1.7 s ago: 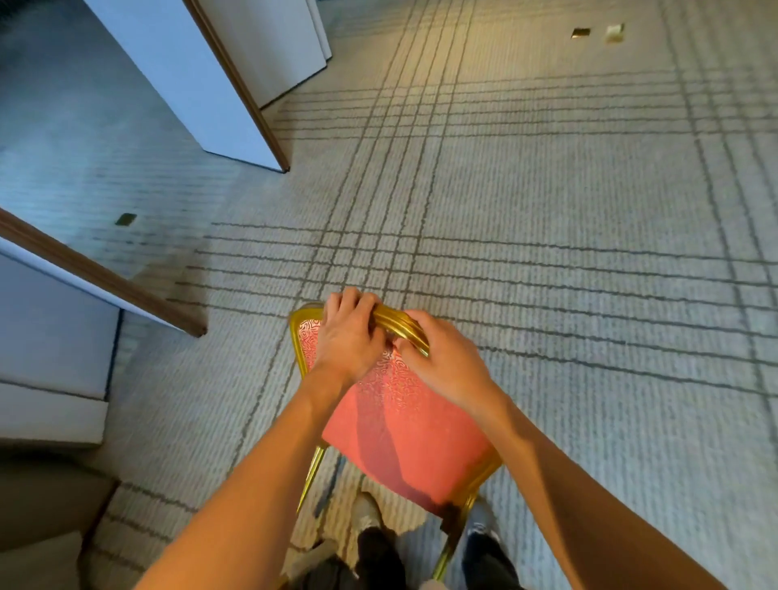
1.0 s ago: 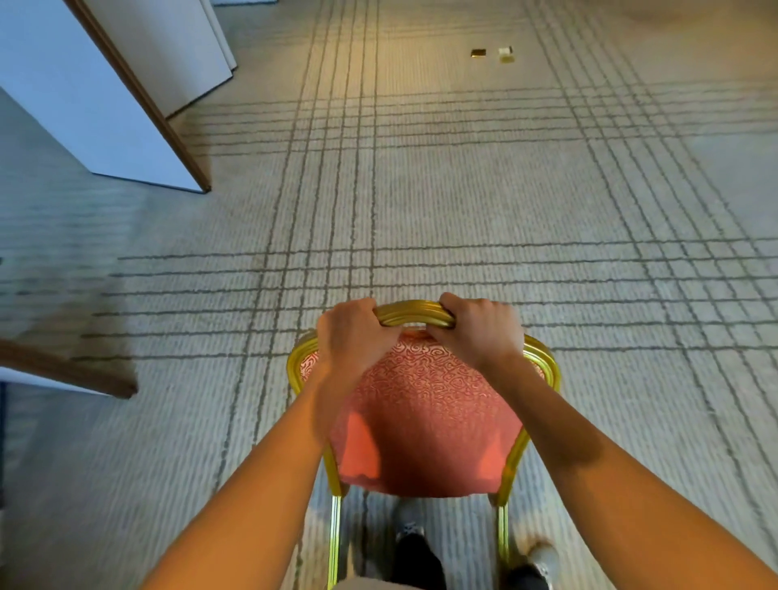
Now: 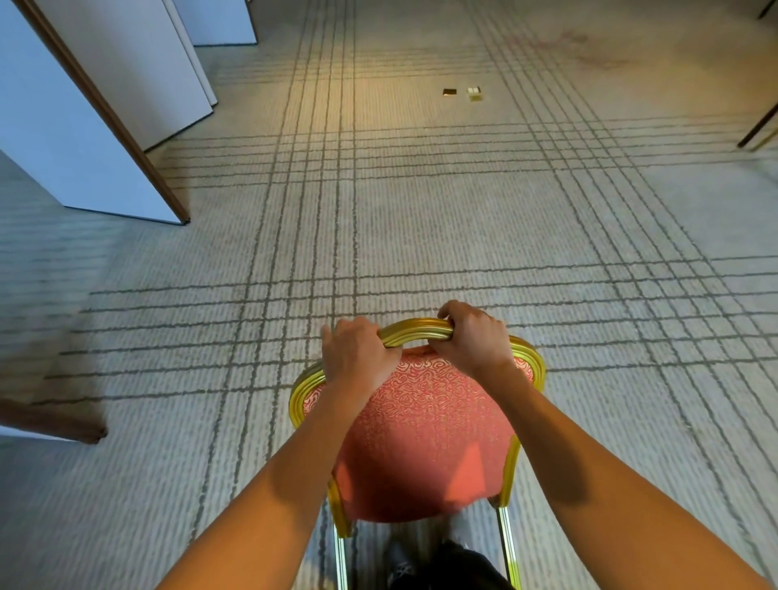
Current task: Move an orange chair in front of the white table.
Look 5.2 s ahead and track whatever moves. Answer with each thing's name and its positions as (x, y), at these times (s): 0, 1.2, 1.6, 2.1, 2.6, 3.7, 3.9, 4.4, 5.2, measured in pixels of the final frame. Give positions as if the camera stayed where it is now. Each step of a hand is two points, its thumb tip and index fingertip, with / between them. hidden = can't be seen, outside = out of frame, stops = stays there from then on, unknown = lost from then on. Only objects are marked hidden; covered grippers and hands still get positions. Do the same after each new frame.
orange chair with gold frame: (421, 432) (505, 236) (521, 155) (554, 89) (586, 37) outside outside outside outside
left hand: (404, 337)/(380, 343) (493, 190)/(474, 192) (518, 120)/(499, 118) (558, 62)/(541, 51) (587, 15)/(573, 10) outside outside outside outside
right hand: (430, 336)/(442, 320) (521, 194)/(543, 193) (547, 121)/(565, 122) (583, 70)/(598, 68) (609, 20)/(620, 19) outside outside outside outside

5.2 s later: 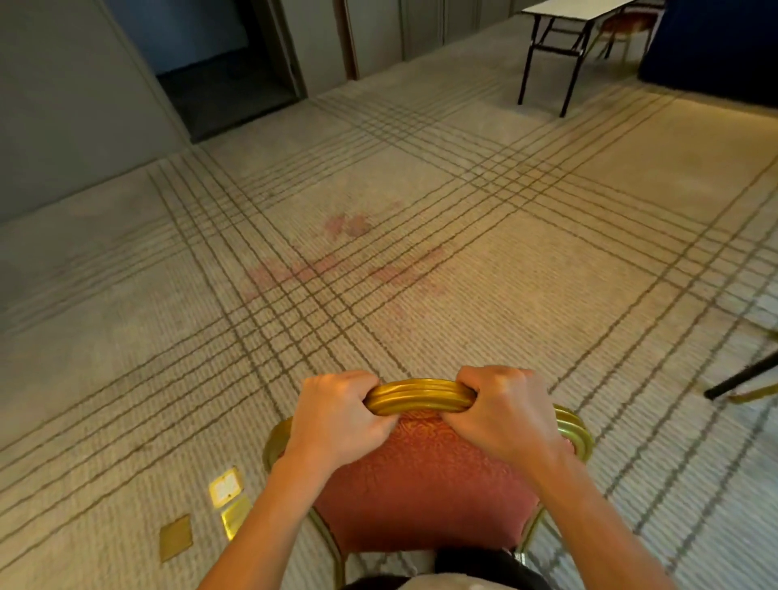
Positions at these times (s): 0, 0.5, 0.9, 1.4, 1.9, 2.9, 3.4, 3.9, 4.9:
orange chair with gold frame: (427, 480) (412, 260) (403, 168) (422, 105) (414, 71) (425, 23) (424, 8) outside outside
left hand: (395, 400)/(366, 412) (396, 227)/(376, 226) (392, 140)/(376, 144) (411, 86)/(398, 87) (408, 60)/(397, 59) (420, 17)/(413, 12) (422, 1)/(415, 1) outside outside
right hand: (448, 398)/(475, 404) (427, 219)/(446, 224) (417, 135)/(434, 135) (431, 79)/(445, 81) (425, 51)/(435, 50) (431, 15)/(440, 11) outside outside outside

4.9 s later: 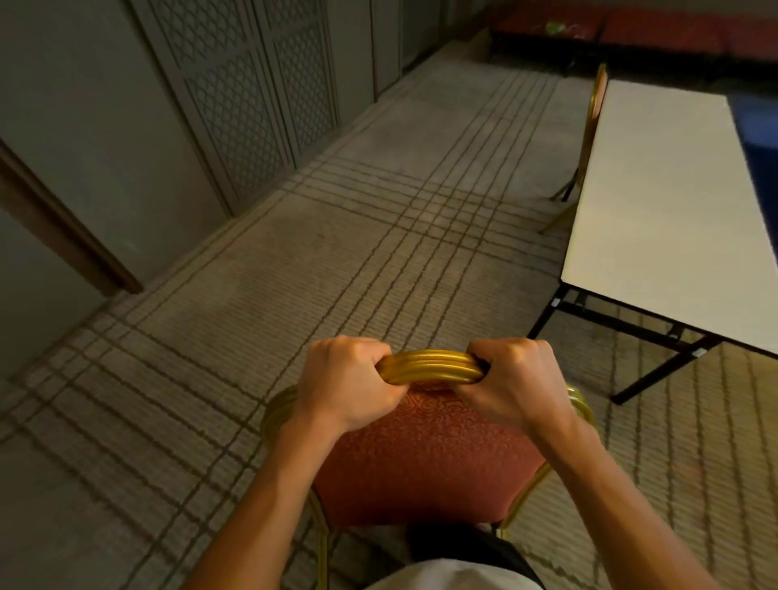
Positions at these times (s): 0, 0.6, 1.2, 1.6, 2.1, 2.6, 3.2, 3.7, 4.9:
orange chair with gold frame: (425, 454) (427, 233) (424, 142) (449, 112) (485, 88) (510, 68) (554, 66) (582, 71) (610, 77)
left hand: (406, 367)/(372, 379) (414, 190)/(397, 191) (425, 117)/(411, 117) (456, 89)/(443, 86) (491, 70)/(480, 69) (523, 58)/(513, 54) (572, 57)/(563, 55) (601, 66)/(598, 60) (629, 73)/(628, 72)
right hand: (451, 369)/(485, 379) (445, 192)/(464, 196) (448, 116)/(460, 120) (475, 96)/(485, 99) (508, 77)/(517, 79) (534, 56)/(540, 60) (577, 64)/(581, 68) (603, 75)/(607, 70) (629, 81)/(626, 81)

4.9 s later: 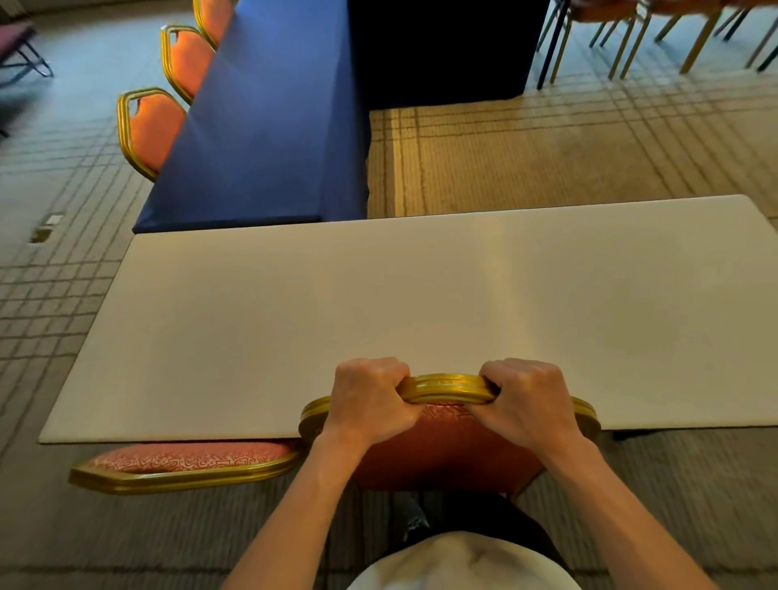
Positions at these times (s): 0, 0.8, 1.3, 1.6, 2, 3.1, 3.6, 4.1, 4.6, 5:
orange chair with gold frame: (447, 443) (446, 453) (450, 520) (450, 576) outside outside outside (451, 574) (438, 515) (433, 476)
left hand: (422, 392)/(400, 397) (423, 416)/(406, 414) (439, 529)/(420, 516) outside outside outside outside outside (400, 573)/(413, 565) (401, 505)/(407, 494)
right hand: (465, 386)/(495, 396) (471, 402)/(493, 410) (469, 527)/(496, 516) outside outside outside outside outside (481, 577)/(477, 563) (471, 505)/(466, 497)

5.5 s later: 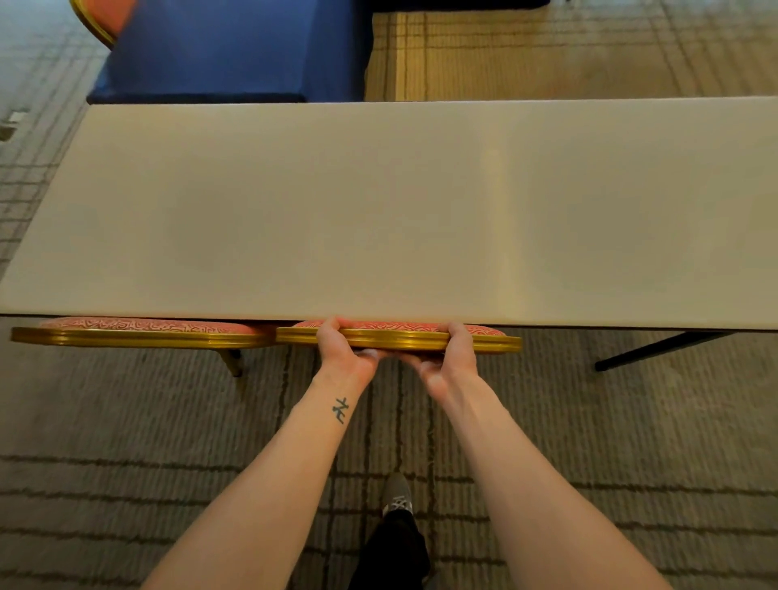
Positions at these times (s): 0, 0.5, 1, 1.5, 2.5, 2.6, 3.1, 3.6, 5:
left hand: (356, 316)/(366, 310) (351, 311)/(372, 317) (427, 348)/(424, 350) outside outside outside outside outside outside
right hand: (433, 321)/(427, 324) (437, 323)/(424, 332) (538, 369)/(505, 371) outside outside outside outside outside outside

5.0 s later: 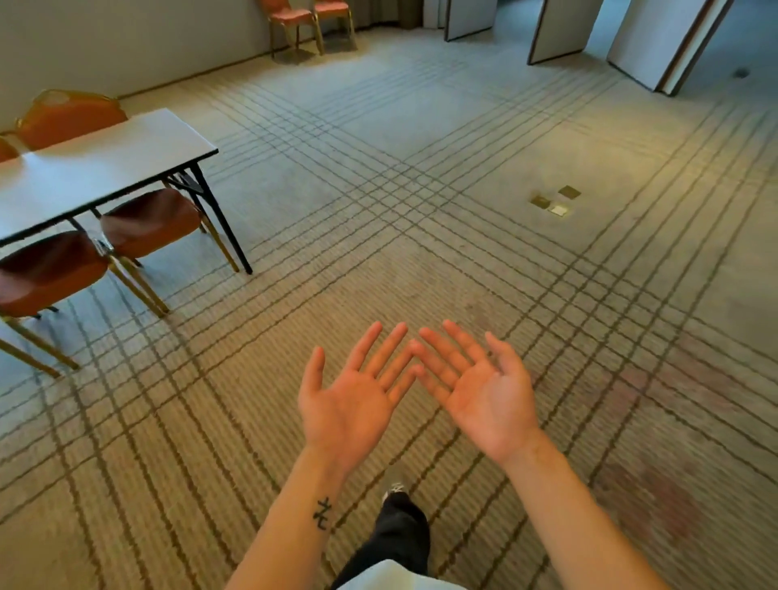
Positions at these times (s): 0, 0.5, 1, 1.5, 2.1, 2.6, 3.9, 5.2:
left hand: (334, 346)/(384, 338) (359, 159)/(393, 167) (376, 77)/(396, 89) (354, 45)/(370, 54) (342, 10)/(356, 19) outside outside outside
right hand: (481, 334)/(444, 330) (460, 164)/(437, 172) (446, 73)/(428, 84) (407, 38)/(394, 48) (385, 12)/(375, 20) outside outside outside

